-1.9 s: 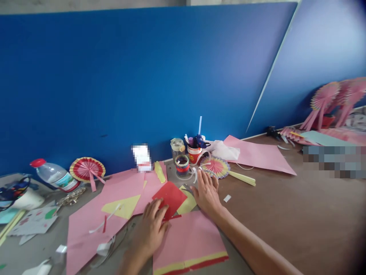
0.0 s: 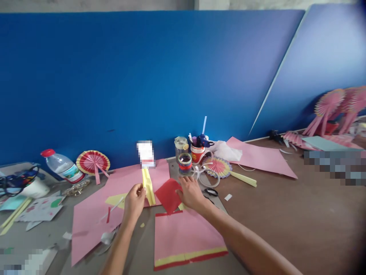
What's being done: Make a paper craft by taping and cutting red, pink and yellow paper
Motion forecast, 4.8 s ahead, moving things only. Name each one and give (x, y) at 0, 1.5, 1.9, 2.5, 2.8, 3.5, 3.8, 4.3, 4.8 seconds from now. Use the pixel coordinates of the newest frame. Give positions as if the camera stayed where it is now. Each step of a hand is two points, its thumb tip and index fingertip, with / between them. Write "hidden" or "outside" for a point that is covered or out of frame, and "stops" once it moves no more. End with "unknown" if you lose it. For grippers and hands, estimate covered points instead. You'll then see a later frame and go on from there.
folded yellow paper strip: (149, 187) (142, 193) (168, 218) (172, 204) (162, 173) (163, 177) stops
red paper square: (169, 196) (199, 227) (200, 227) (199, 229) (201, 231) (204, 228) (202, 228) (202, 227) (200, 241)
pink sheet with red and yellow border: (188, 239) (188, 239) (188, 239) (188, 239) (188, 239) (188, 239) (188, 239) (166, 225) (160, 249)
left hand: (146, 188)/(146, 187) (137, 191)/(137, 190) (156, 207)/(164, 203) (166, 215)/(169, 199) (157, 180)/(155, 171) (198, 254)/(199, 230) (198, 256)/(200, 231) (192, 256)/(199, 233) outside/(197, 251)
right hand: (180, 190)/(178, 181) (208, 210)/(200, 205) (212, 218)/(203, 216) (210, 218)/(203, 218) (210, 219)/(205, 221) (208, 218)/(202, 219) (208, 216)/(201, 217) (210, 218)/(204, 219) (202, 219)/(198, 219)

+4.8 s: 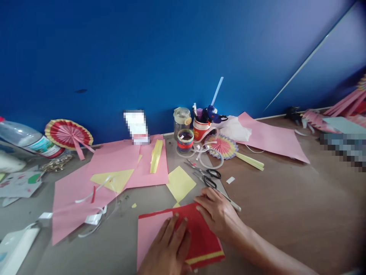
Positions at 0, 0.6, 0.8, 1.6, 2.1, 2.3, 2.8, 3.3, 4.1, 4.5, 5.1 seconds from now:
red paper square: (197, 232) (197, 249) (195, 245) (195, 245) (195, 245) (195, 245) (195, 245) (192, 243) (199, 241) (198, 250) (198, 250)
pink sheet with red and yellow border: (150, 236) (143, 246) stops
yellow paper square: (181, 183) (180, 174) stops
small yellow paper strip: (177, 205) (175, 213) (181, 196) (181, 191) stops
left hand: (186, 259)/(190, 232) (188, 272)/(190, 242) outside/(190, 242) (186, 269)/(191, 243) (185, 266)/(191, 242) (183, 264)/(190, 242) (187, 268)/(191, 243) (190, 274)/(192, 242) (189, 271)/(193, 242) (184, 269)/(192, 242) (187, 268)/(188, 245)
right hand: (200, 204)/(194, 202) (180, 221)/(173, 206) (178, 207)/(174, 189) (197, 214)/(188, 209) (206, 165)/(202, 167) (206, 171)/(205, 174) (204, 230)/(194, 228) (206, 231)/(196, 227) (212, 219)/(202, 218) (211, 218)/(202, 219) (218, 212)/(208, 212)

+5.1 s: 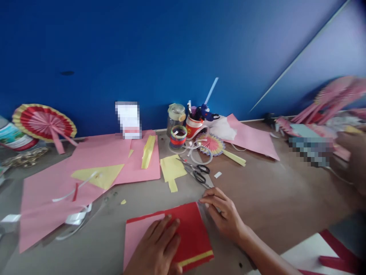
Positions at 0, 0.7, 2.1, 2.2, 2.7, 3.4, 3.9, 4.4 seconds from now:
white tape roll: (201, 155) (199, 155) (171, 219) (172, 220) (170, 211) (185, 193) (180, 193) (201, 194)
left hand: (177, 259)/(179, 237) (177, 244)/(177, 235) (157, 212)/(162, 206) (155, 208)/(158, 204) (152, 198)/(152, 195) (164, 224)/(172, 200) (166, 217)/(168, 213) (155, 205)/(155, 211)
right hand: (208, 203)/(199, 204) (202, 159)/(198, 161) (186, 226)/(176, 221) (187, 227)/(174, 222) (189, 214)/(176, 215) (179, 213)/(177, 213) (179, 210)/(176, 208) (199, 206)/(204, 209)

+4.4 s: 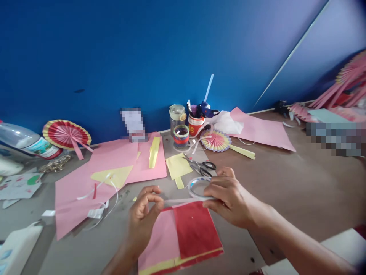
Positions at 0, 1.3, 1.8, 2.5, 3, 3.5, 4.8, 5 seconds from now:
white tape roll: (202, 189) (215, 189) (213, 188) (211, 185) stops
strip of white tape: (180, 201) (191, 209) (191, 206) (190, 196) (198, 198) (193, 207) (191, 205) (189, 209)
left hand: (161, 201)/(162, 206) (172, 211)/(173, 218) (169, 210)/(174, 214) (163, 208)/(168, 212) (184, 195)/(192, 184) (178, 205)/(181, 211) (168, 211)/(176, 211) (168, 217)/(173, 207)
right hand: (202, 200)/(208, 203) (213, 201)/(218, 211) (211, 199)/(215, 210) (212, 197)/(217, 209) (214, 199)/(219, 211) (212, 199)/(218, 210) (210, 200)/(215, 211) (210, 200)/(214, 210)

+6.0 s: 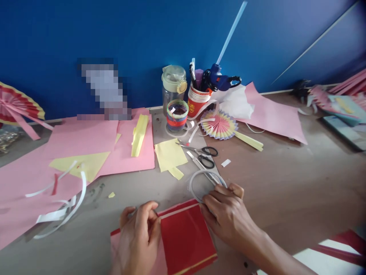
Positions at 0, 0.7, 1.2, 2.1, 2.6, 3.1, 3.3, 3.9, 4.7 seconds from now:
white tape roll: (208, 186) (207, 186) (209, 187) (203, 148) stops
strip of white tape: (179, 210) (179, 211) (186, 229) (164, 198) (142, 193) (129, 187) (131, 188) (134, 198) (148, 210)
right hand: (204, 201)/(211, 213) (207, 202)/(211, 213) (210, 203)/(217, 217) (186, 181)/(173, 181) (155, 206)/(150, 212) (154, 205)/(155, 212) (153, 206)/(156, 214) (152, 211)/(152, 222) (158, 206)/(151, 218)

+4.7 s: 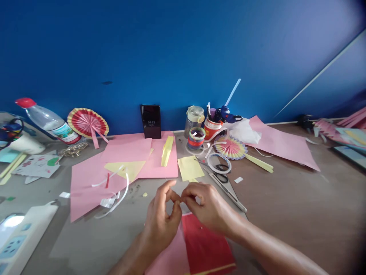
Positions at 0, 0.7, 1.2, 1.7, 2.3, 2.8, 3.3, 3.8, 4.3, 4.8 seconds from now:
red paper square: (207, 244) (207, 244) (207, 244) (207, 244) (207, 244) (207, 244) (207, 244) (91, 257) (195, 224) (199, 227)
strip of white tape: (181, 200) (182, 208) (191, 216) (190, 207) (188, 210) (188, 196) (191, 180) (193, 178) (202, 164) (199, 204)
left hand: (175, 202)/(174, 182) (180, 201)/(177, 183) (177, 204)/(179, 190) (182, 207)/(181, 190) (181, 207)/(182, 190) (179, 206)/(184, 191) (165, 188)/(172, 179) (100, 274)/(93, 251) (172, 241)/(191, 235) (185, 244)/(202, 228)
right hand: (188, 199)/(183, 206) (193, 190)/(180, 180) (193, 210)/(178, 199) (189, 206)/(190, 203) (192, 212)/(189, 211) (198, 203)/(192, 205) (197, 183)/(197, 186) (194, 178)/(195, 183) (206, 170)/(206, 172) (206, 205)/(204, 208)

